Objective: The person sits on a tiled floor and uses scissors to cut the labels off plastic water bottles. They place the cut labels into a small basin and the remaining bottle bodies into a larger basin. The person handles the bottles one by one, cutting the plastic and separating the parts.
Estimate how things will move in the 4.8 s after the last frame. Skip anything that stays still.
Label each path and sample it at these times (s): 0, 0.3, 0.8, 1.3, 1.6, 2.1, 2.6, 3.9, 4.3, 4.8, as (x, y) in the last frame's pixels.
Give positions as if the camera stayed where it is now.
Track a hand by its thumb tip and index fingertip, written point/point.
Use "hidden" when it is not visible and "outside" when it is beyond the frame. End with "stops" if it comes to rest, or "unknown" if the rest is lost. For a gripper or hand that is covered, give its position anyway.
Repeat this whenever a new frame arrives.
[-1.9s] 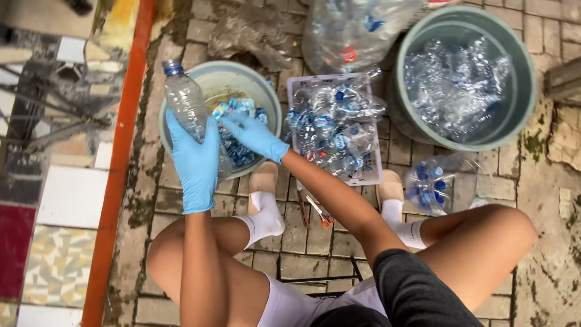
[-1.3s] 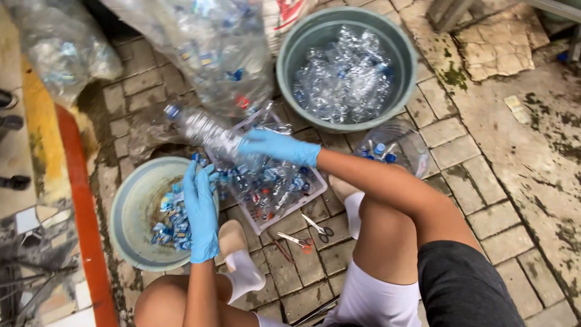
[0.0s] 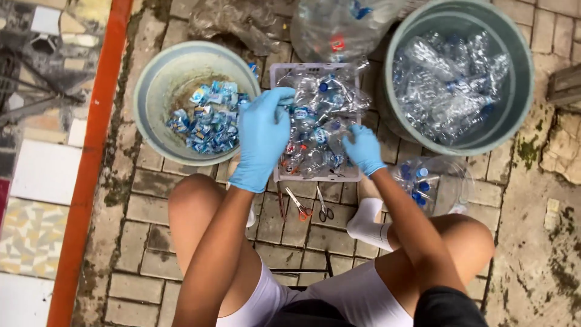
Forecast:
clear Aqua water bottle: (325, 134) (330, 136) (318, 138) (327, 159) (332, 158) (322, 134) (339, 141) (348, 108) (350, 109) (356, 113)
black-handled scissors: (323, 206) (323, 206) (323, 206) (323, 206) (323, 206) (327, 207) (322, 206) (396, 166) (375, 170) (382, 169)
blue Aqua label: (320, 135) (322, 141) (326, 150) (330, 160) (334, 159) (320, 133) (330, 147) (351, 98) (349, 101) (356, 105)
left hand: (280, 111)/(294, 93) (284, 101)/(288, 90) (310, 121)/(303, 106) (324, 177)/(331, 146) (341, 179)/(335, 162) (334, 145)/(322, 132) (347, 151)/(344, 140) (341, 126)/(330, 109) (359, 129)/(344, 111) (356, 133)/(346, 120)
right hand: (343, 137)/(347, 130) (300, 130)/(313, 119) (313, 127)/(325, 123) (365, 152)/(359, 161) (381, 160)/(368, 164) (328, 214)/(335, 216) (329, 212)/(334, 208) (399, 190)/(399, 169) (375, 190)/(376, 172) (381, 191)/(384, 171)

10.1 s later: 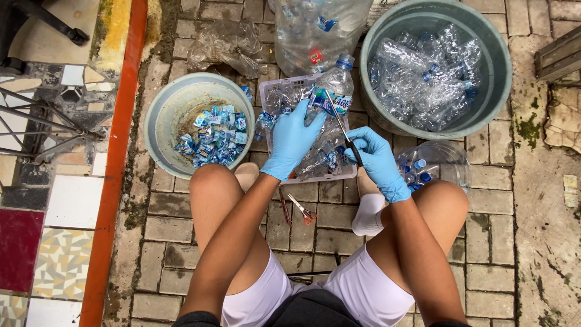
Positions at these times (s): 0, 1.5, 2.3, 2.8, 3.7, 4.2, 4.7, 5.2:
clear Aqua water bottle: (328, 104) (327, 103) (330, 106) (303, 99) (281, 112) (258, 115) (170, 121) (142, 126)
black-handled scissors: (345, 136) (344, 131) (345, 131) (346, 145) (328, 202) stops
blue Aqua label: (331, 101) (330, 100) (331, 103) (305, 97) (283, 107) (259, 116) (186, 120) (151, 103)
left hand: (324, 116)/(313, 104) (322, 117)/(313, 106) (325, 118)/(316, 110) (302, 109)/(292, 100) (280, 119)/(278, 117) (253, 126)/(244, 117) (170, 135)/(157, 125) (138, 138)/(122, 121)
right hand: (344, 150)/(346, 135) (345, 146)/(345, 135) (347, 144)/(347, 134) (348, 164)/(348, 148) (330, 211)/(330, 210) (259, 129)/(261, 129) (168, 122)/(168, 129) (147, 90)/(151, 94)

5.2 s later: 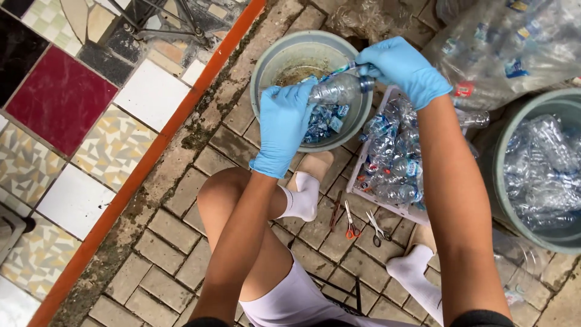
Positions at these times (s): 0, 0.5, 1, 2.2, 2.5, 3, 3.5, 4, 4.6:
clear Aqua water bottle: (327, 93) (278, 42) (293, 43) outside outside hidden hidden hidden hidden
blue Aqua label: (343, 70) (344, 73) (324, 85) (426, 113) (426, 113) (426, 113) hidden hidden hidden
large crumpled clear bottle: (452, 141) (452, 141) (452, 141) (452, 141) (452, 141) (452, 141) (452, 141) (458, 145) (486, 152)
left hand: (313, 101)/(313, 77) (271, 65)/(260, 57) (285, 62)/(272, 55) (496, 160)/(488, 155) (511, 159)/(506, 156) (517, 141)/(522, 145) (514, 134)/(515, 138) (502, 122)/(504, 128) (535, 137)/(535, 143)
right hand: (358, 59)/(365, 67) (345, 59)/(345, 68) (324, 94)/(330, 100) outside outside/(576, 150) (532, 151)/(522, 151) (453, 134)/(464, 126) (438, 135)/(437, 126) (478, 175)/(485, 175)

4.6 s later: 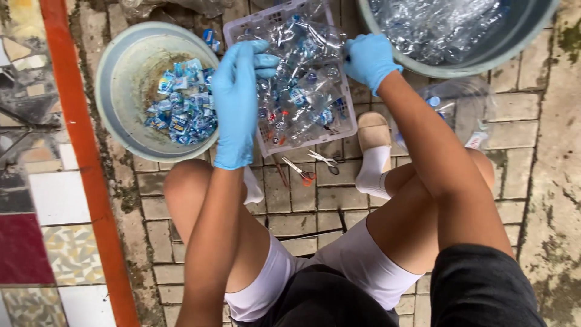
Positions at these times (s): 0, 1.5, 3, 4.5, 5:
clear plastic cups: hidden hidden (368, 71) (279, 81) (321, 93)
left hand: (246, 47)/(265, 46) (278, 43)/(293, 48) (380, 57)/(366, 39) (258, 46)/(249, 63) (306, 64)/(318, 71)
right hand: (345, 63)/(354, 55) (319, 93)/(326, 85) (389, 71)/(368, 81) (443, 112)/(454, 111) (391, 101)/(391, 87)

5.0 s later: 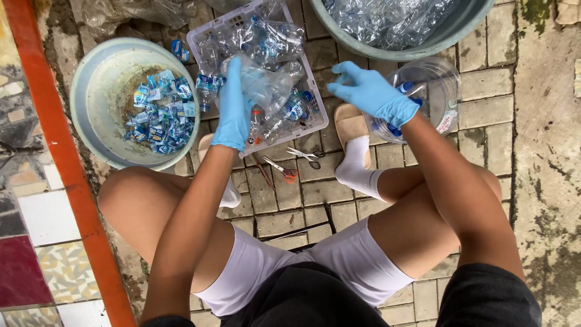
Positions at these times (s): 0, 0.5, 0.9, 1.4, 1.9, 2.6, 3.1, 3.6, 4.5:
clear plastic cups: (259, 86) (281, 82) (308, 20) (393, 12) (384, 27) hidden hidden hidden hidden
large crumpled clear bottle: (280, 40) (280, 40) (280, 40) (280, 40) (280, 40) (258, 37) (267, 20) hidden hidden
left hand: (236, 60)/(255, 66) (260, 66)/(277, 69) (240, 66)/(257, 73) (234, 75)/(244, 73) (214, 74)/(225, 73) (205, 75)/(211, 66) (184, 58)/(196, 52) (184, 58)/(196, 52) (140, 72)/(155, 65)
right hand: (327, 87)/(331, 74) (305, 77)/(291, 72) (328, 20)/(321, 22) (410, 7)/(412, 10) (397, 6)/(397, 11) (279, 68)/(273, 24) (297, 51)/outside unknown

